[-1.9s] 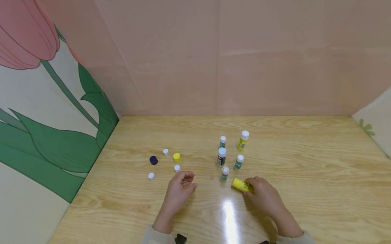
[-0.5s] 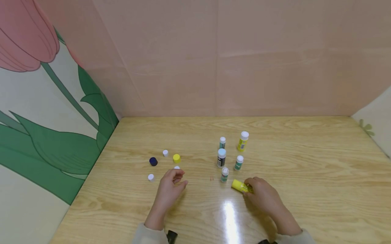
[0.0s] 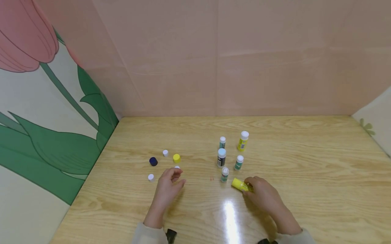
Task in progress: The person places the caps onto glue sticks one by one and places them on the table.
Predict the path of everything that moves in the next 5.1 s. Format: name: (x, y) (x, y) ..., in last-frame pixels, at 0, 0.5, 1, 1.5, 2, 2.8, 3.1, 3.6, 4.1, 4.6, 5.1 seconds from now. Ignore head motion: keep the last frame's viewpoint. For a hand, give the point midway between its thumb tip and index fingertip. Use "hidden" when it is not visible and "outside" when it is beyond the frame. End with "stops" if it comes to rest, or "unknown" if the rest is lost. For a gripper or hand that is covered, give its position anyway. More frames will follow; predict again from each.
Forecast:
left hand: (194, 176) (193, 176) (192, 176) (190, 176) (188, 175) (187, 171) (187, 170) (187, 170) stops
right hand: (254, 188) (254, 187) (253, 187) (253, 184) (253, 180) (252, 175) (252, 174) (252, 172) (253, 168) (253, 166) (252, 164)

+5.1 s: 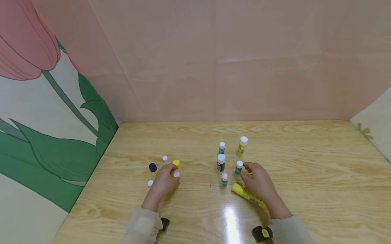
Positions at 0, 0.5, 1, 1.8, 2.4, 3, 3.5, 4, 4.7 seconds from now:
white glue stick cap: (177, 175) (177, 175) (177, 175) (178, 177) (177, 178) (177, 179) (181, 181) (185, 180) (191, 181)
green glue stick: (238, 168) (238, 168) (238, 167) (237, 168) (239, 169) (242, 168) (244, 171) (246, 172) (244, 174)
left hand: (189, 173) (190, 173) (190, 173) (190, 177) (190, 179) (190, 180) (192, 179) (197, 178) (201, 178)

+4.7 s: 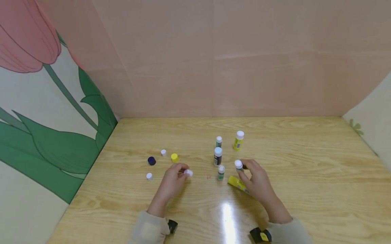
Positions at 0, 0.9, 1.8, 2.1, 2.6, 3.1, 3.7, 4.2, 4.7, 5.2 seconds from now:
white glue stick cap: (189, 173) (197, 173) (202, 173) (204, 173) (206, 173) (208, 174) (209, 174) (211, 175) (213, 177) (214, 177)
green glue stick: (239, 167) (235, 173) (234, 175) (234, 176) (233, 178) (231, 179) (231, 179) stops
left hand: (199, 171) (206, 171) (212, 170) (213, 171) (215, 171) (217, 172) (219, 172) (220, 173) (222, 175) (223, 176)
right hand: (248, 167) (243, 174) (242, 176) (241, 177) (240, 178) (238, 180) stops

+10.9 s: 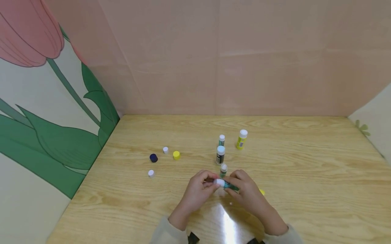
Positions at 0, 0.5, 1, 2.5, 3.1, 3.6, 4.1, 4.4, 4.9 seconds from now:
white glue stick cap: (219, 182) (219, 181) (220, 181) (227, 173) (235, 168) (238, 166) (240, 168) stops
green glue stick: (229, 186) (229, 184) (229, 184) (237, 178) (245, 174) (247, 172) stops
left hand: (230, 181) (230, 180) (230, 180) (223, 178) (218, 177) (215, 176) (212, 176) (210, 175) (206, 175)
right hand: (234, 185) (234, 184) (236, 184) (244, 178) (252, 173) (255, 173) (255, 173) (256, 174) (257, 176)

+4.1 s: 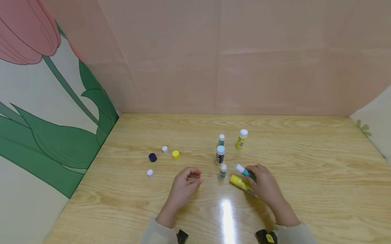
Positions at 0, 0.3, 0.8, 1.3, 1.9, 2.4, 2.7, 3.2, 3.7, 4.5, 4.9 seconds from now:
white glue stick cap: (239, 168) (240, 169) (240, 171) (241, 173) stops
left hand: (211, 176) (209, 175) (205, 175) (203, 175) (198, 174) (196, 173) (194, 174) (191, 174) (191, 174) (186, 174) (184, 174)
right hand: (255, 173) (256, 174) (257, 176) (257, 178) (257, 179) (257, 180) (257, 181) (258, 181) (257, 181) (256, 174) (253, 172)

